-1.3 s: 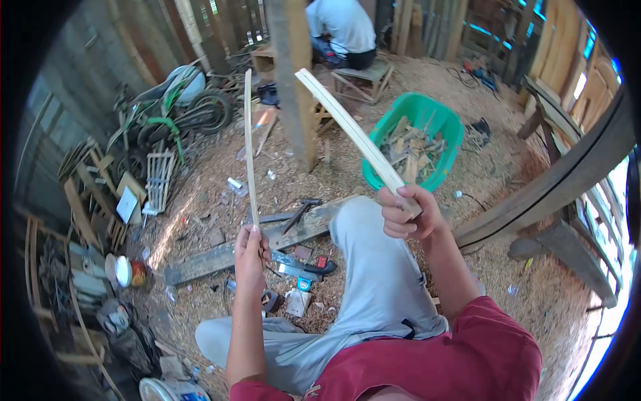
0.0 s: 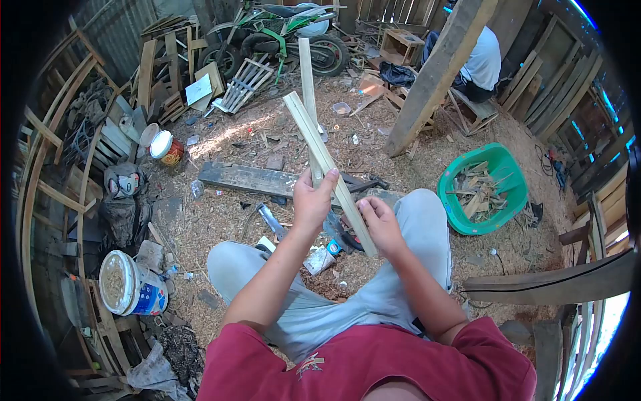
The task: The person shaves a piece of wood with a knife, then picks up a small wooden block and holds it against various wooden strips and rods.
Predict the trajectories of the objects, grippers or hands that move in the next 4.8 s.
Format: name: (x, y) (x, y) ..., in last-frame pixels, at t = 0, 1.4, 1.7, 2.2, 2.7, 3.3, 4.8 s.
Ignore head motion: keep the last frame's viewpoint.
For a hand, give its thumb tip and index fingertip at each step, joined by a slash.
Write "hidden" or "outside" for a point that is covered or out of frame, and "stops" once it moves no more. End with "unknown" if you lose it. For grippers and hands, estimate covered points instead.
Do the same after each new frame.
thin flat wooden strip: (309, 108) (324, 128) (304, 154) (394, 146) (445, 177) (456, 179) (440, 178)
thick grooved wooden strip: (332, 172) (327, 164) (363, 166) (439, 186) (476, 195) stops
left hand: (335, 169)/(333, 173) (333, 176)/(339, 184) (309, 174)/(324, 177) (365, 201)/(375, 195) (396, 204)/(402, 200) (391, 213)/(386, 219) (380, 215)/(383, 219)
right hand: (360, 203)/(355, 209) (355, 202)/(356, 205) (376, 192)/(372, 191) (466, 192)/(463, 188) (498, 187)/(492, 182) (446, 185)/(444, 176) (431, 186)/(433, 176)

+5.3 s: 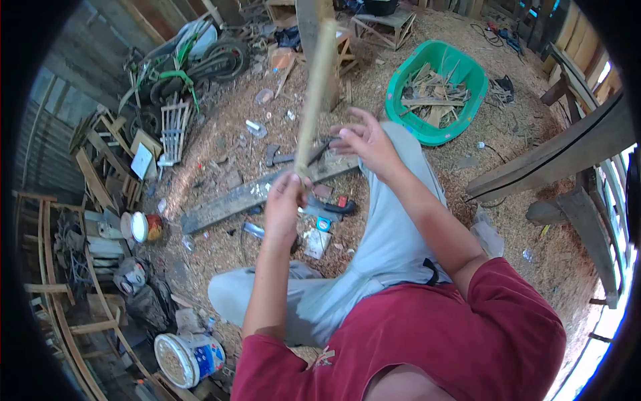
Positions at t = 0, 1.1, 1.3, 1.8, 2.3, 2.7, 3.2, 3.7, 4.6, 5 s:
thin flat wooden strip: (314, 97) (186, 149) (203, 161) (213, 159) (227, 184) (205, 219) (78, 184) (55, 280) (155, 349) hidden
left hand: (296, 176)/(305, 176) (200, 180)/(212, 175) (210, 172)/(216, 164) (209, 166)/(214, 165) (227, 187)/(237, 187) (224, 243)/(229, 240) (98, 228)/(110, 206) (89, 353)/(92, 343) (156, 386)/(169, 378) unknown
right hand: (344, 130)/(348, 112) (244, 107)/(241, 105) (273, 134)/(271, 134) (260, 125)/(259, 124) (274, 150)/(273, 148) (254, 195)/(256, 192) unknown

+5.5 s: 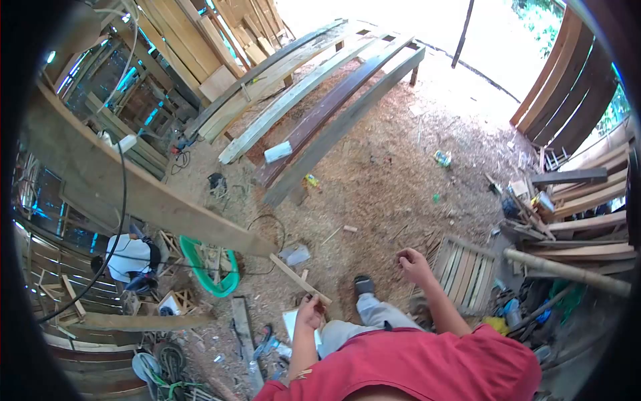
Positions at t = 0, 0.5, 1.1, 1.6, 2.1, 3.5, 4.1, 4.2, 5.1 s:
thin flat wooden strip: (299, 280) (288, 224) (273, 163) (269, 160) (270, 164) (256, 155) (265, 157) stops
small white wooden block: (278, 151) (278, 151) (278, 151) (278, 151) (278, 151) (278, 151) (290, 144) stops
left hand: (317, 296)/(315, 295) (307, 237)/(305, 235) (294, 168)/(291, 170) (283, 160)/(284, 162) (292, 153)/(289, 159) (276, 142)/(274, 145) (292, 145)/(293, 151) (293, 147)/(293, 152) (292, 147)/(287, 153)
right hand: (401, 259)/(398, 256) (418, 225)/(416, 226) (374, 122)/(374, 125) (337, 88)/(338, 92) (282, 102)/(282, 103) (281, 134)/(275, 137) (288, 135)/(281, 135) stops

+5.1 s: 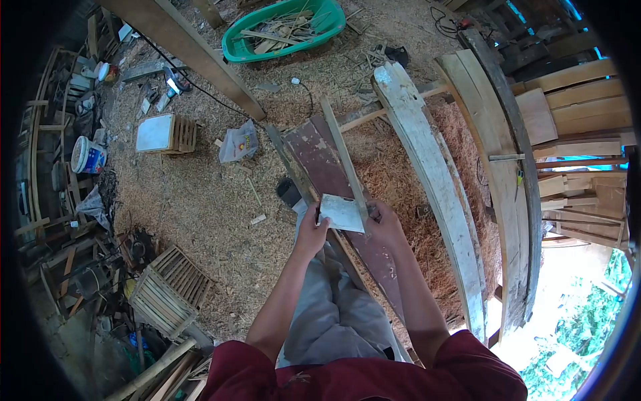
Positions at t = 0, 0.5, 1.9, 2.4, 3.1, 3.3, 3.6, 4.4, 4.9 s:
thin flat wooden strip: (345, 158) (367, 140) (435, 177) (431, 218) (381, 278) (381, 279) (397, 236) (375, 145) (367, 139)
left hand: (330, 219)/(326, 205) (324, 218)/(320, 204) (321, 207)/(319, 203) (323, 211)/(321, 207) (321, 207)/(319, 204) (321, 207)/(319, 202) (322, 208)/(320, 208) (321, 213)/(316, 212) (319, 213)/(319, 216)
right hand: (366, 219)/(369, 208) (370, 217)/(373, 205) (374, 204)/(377, 194) (374, 211)/(373, 203) (369, 216)/(368, 208) stops

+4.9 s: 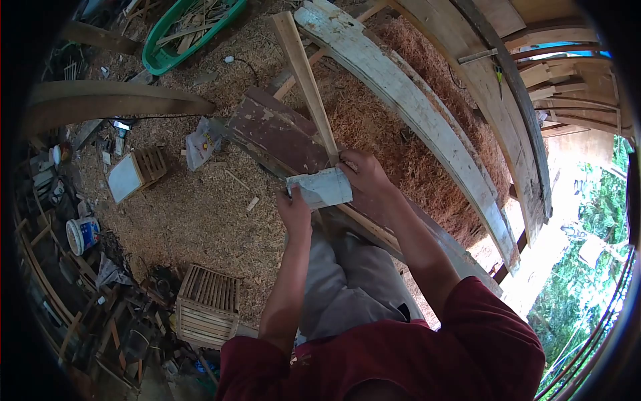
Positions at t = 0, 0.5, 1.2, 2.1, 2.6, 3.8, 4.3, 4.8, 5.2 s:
thin flat wooden strip: (309, 88) (328, 70) (334, 64) (340, 64) (345, 65) (361, 71) stops
small white wooden block: (319, 188) (317, 184) (298, 183) (300, 182) (317, 181) (308, 180) stops
left hand: (294, 184)/(296, 186) (290, 182)/(294, 184) (272, 186)/(276, 191) (276, 184)/(277, 183) (291, 178)/(293, 175) (279, 177)/(277, 169) (278, 177)/(276, 169) stops
right hand: (340, 166)/(343, 160) (338, 160)/(339, 151) (313, 153)/(317, 148) (316, 154)/(321, 149) (337, 155)/(340, 145) (328, 155)/(335, 150) (331, 156)/(336, 149) (333, 151)/(336, 145) (335, 151)/(338, 146)

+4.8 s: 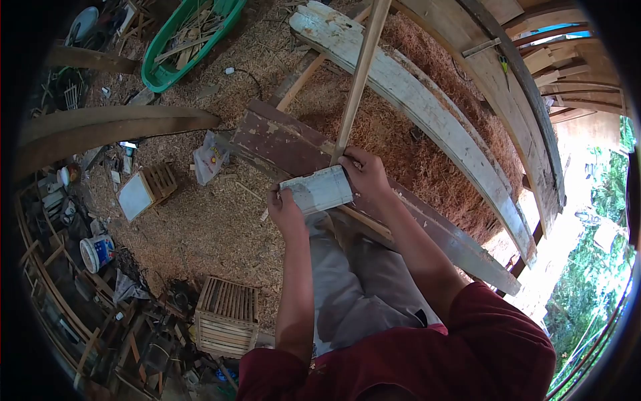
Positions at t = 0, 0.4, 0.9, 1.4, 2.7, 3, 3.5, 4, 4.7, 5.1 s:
thin flat wooden strip: (361, 76) (361, 77) (365, 78) (369, 79) (485, 66) (598, 206) outside outside (128, 382) (55, 275)
small white wooden block: (316, 190) (318, 189) (318, 188) (317, 189) (336, 243) (361, 354) outside outside (151, 386) (114, 335)
left hand: (286, 189)/(283, 181) (287, 187)/(284, 178) (287, 186)/(285, 177) (287, 187)/(285, 178) (284, 239)/(279, 222) (292, 371)/(280, 359) outside outside (156, 394)/(156, 391) (119, 344)/(122, 345)
right hand: (342, 161)/(345, 154) (344, 161)/(347, 155) (345, 160)/(347, 154) (344, 162)/(344, 155) (382, 203)/(389, 198) (437, 307)/(436, 295) outside outside (134, 373)/(128, 372) (81, 305)/(85, 304)

